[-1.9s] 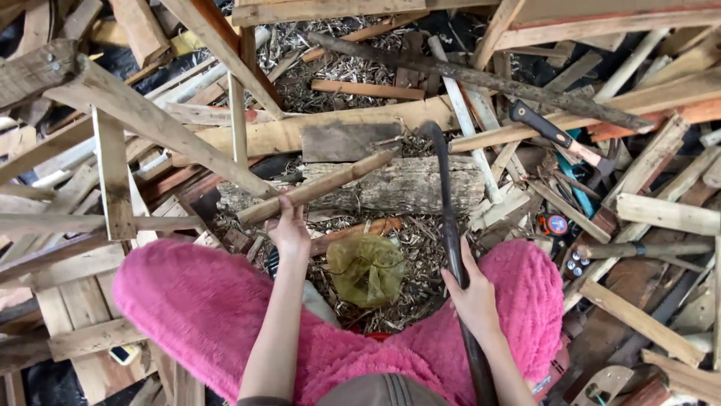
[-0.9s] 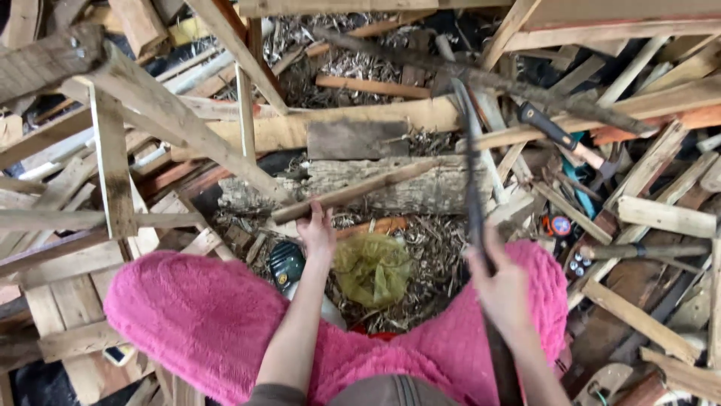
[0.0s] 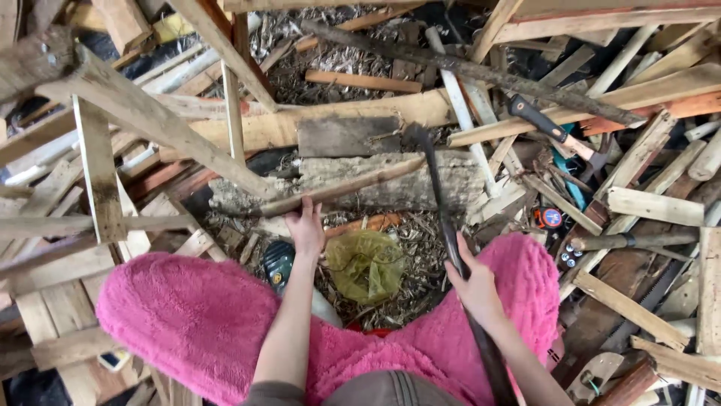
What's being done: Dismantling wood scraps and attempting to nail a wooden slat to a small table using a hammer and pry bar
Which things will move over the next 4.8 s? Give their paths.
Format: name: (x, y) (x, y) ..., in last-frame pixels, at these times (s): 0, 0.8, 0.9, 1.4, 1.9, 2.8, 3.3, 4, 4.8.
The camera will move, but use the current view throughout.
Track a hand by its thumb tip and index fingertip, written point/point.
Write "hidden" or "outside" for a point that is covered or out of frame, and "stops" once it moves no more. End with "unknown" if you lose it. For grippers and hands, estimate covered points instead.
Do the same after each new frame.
long dark hooked pry bar: (455, 254) (460, 250) (481, 223) (459, 250) (458, 257) (468, 260) (462, 260) (462, 254) (454, 252)
right hand: (446, 268)/(455, 236) (446, 252)/(460, 254) (459, 238)/(475, 246) (449, 250)/(460, 253) (446, 266)/(461, 266) (456, 275)/(470, 278) (455, 253)/(472, 253) (450, 257)/(466, 256) (438, 255)/(449, 259)

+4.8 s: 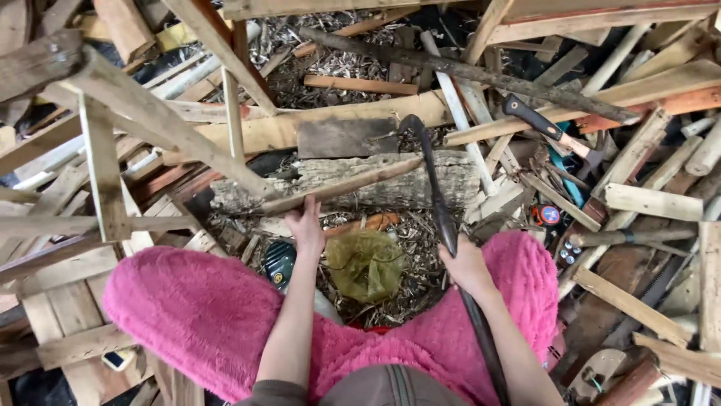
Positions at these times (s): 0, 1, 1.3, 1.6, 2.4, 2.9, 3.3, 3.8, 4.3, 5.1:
flat wooden slat: (342, 186) (348, 188) (345, 190) (345, 185) (344, 185) (377, 201) (396, 224) (402, 215) (361, 198) (352, 193)
long dark hooked pry bar: (453, 248) (473, 240) (459, 238) (520, 196) (448, 246) (458, 259) (458, 259) (458, 259) (458, 259) (452, 254)
left hand: (311, 198)/(307, 202) (313, 197)/(311, 199) (312, 198)/(311, 200) (311, 199)/(310, 200) (312, 198)/(308, 196) (311, 198)/(313, 201) (325, 196)/(329, 201) (320, 184)/(341, 186) (292, 188)/(304, 191) (315, 197)/(314, 196)
right hand: (439, 253)/(450, 257) (450, 233)/(475, 225) (447, 241)/(461, 243) (486, 203)/(508, 203) (433, 249)/(447, 244) (447, 238)/(471, 207) (470, 265)/(480, 236) (499, 249)/(500, 240) (490, 237)/(489, 230) (454, 287)/(469, 245)

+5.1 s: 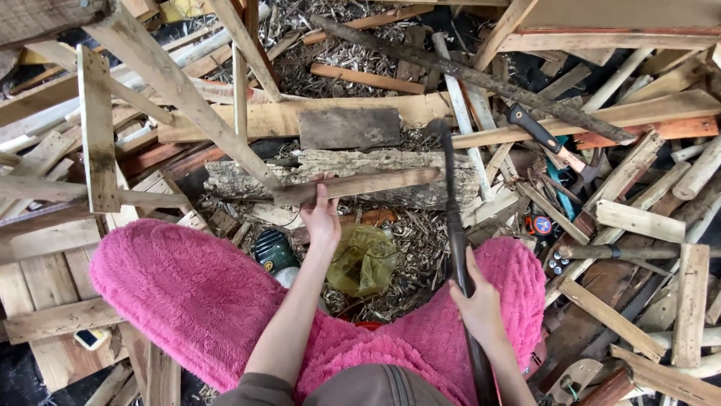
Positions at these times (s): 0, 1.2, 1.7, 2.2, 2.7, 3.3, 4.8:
long dark hooked pry bar: (458, 254) (460, 258) (488, 237) (504, 213) (480, 238) (467, 256) (504, 231)
right hand: (453, 286)/(471, 246) (456, 282)/(469, 254) (478, 273)/(495, 242) (492, 266)/(516, 231) (474, 267)/(490, 235) (459, 263)/(463, 247) (485, 251)/(505, 210)

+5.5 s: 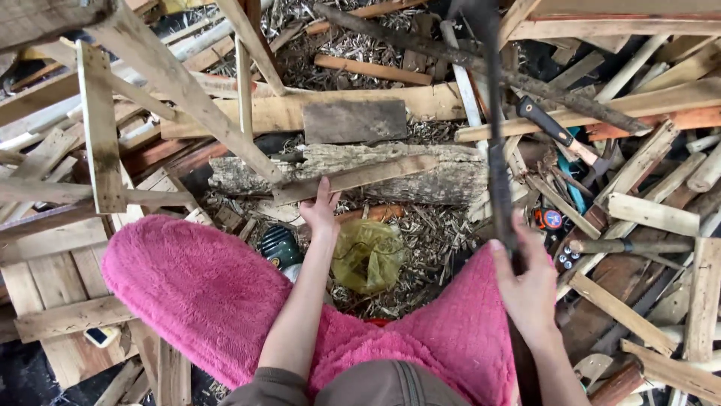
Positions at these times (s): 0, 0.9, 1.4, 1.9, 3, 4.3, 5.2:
flat wooden slat: (355, 177) (362, 173) (362, 177) (364, 174) (363, 183) (358, 180) (406, 198)
long dark hooked pry bar: (502, 220) (530, 210) (486, 240) (474, 246) (530, 211) (477, 245) (472, 262)
left hand: (323, 180)/(317, 186) (331, 183)/(329, 202) (333, 186)/(327, 182) (338, 183)/(331, 178) (334, 195)/(328, 194) (328, 196)/(322, 195) (343, 191)/(346, 195)
right hand: (486, 243)/(502, 213) (515, 247)/(538, 218) (483, 252)/(492, 227) (468, 260)/(475, 238) (514, 243)/(538, 207) (472, 256)/(481, 233) (474, 248)/(497, 210)

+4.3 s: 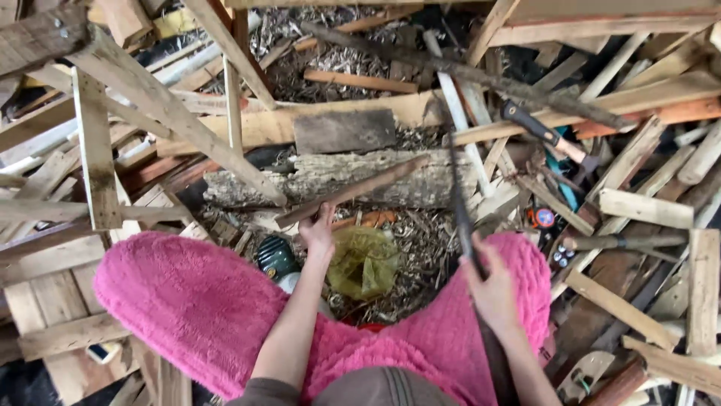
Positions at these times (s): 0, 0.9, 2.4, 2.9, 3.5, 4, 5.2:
flat wooden slat: (353, 191) (399, 206) (389, 195) (342, 190) (348, 185) (355, 185) (359, 184)
long dark hooked pry bar: (469, 248) (463, 265) (463, 265) (464, 243) (468, 246) (458, 249) (537, 202)
left hand: (323, 207)/(318, 206) (337, 201)/(340, 205) (325, 194)/(341, 196) (314, 196)/(311, 197) (318, 201)/(322, 198) (321, 202)/(320, 207) (328, 203)/(328, 203)
right hand: (465, 259)/(473, 236) (464, 251)/(485, 212) (526, 208)/(530, 224) (452, 262)/(465, 236) (464, 274)/(480, 227) (457, 270)/(467, 237) (506, 236)/(534, 207)

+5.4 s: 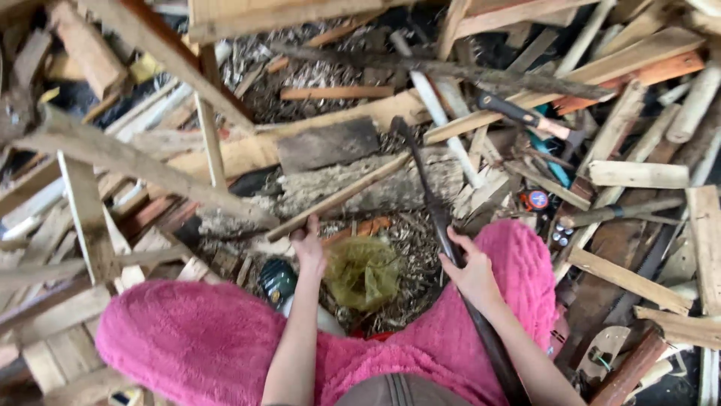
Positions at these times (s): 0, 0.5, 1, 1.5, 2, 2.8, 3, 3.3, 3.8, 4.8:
long dark hooked pry bar: (452, 250) (451, 256) (442, 253) (484, 210) (449, 247) (449, 237) (467, 203) (441, 243) (441, 253) (471, 223)
right hand: (442, 255)/(447, 229) (444, 262)/(450, 235) (433, 258)/(441, 235) (474, 233)/(494, 196) (442, 251)/(450, 227) (447, 249)/(458, 218) (457, 233)/(479, 193) (440, 259)/(447, 235) (441, 257)/(444, 241) (469, 236)/(484, 201)

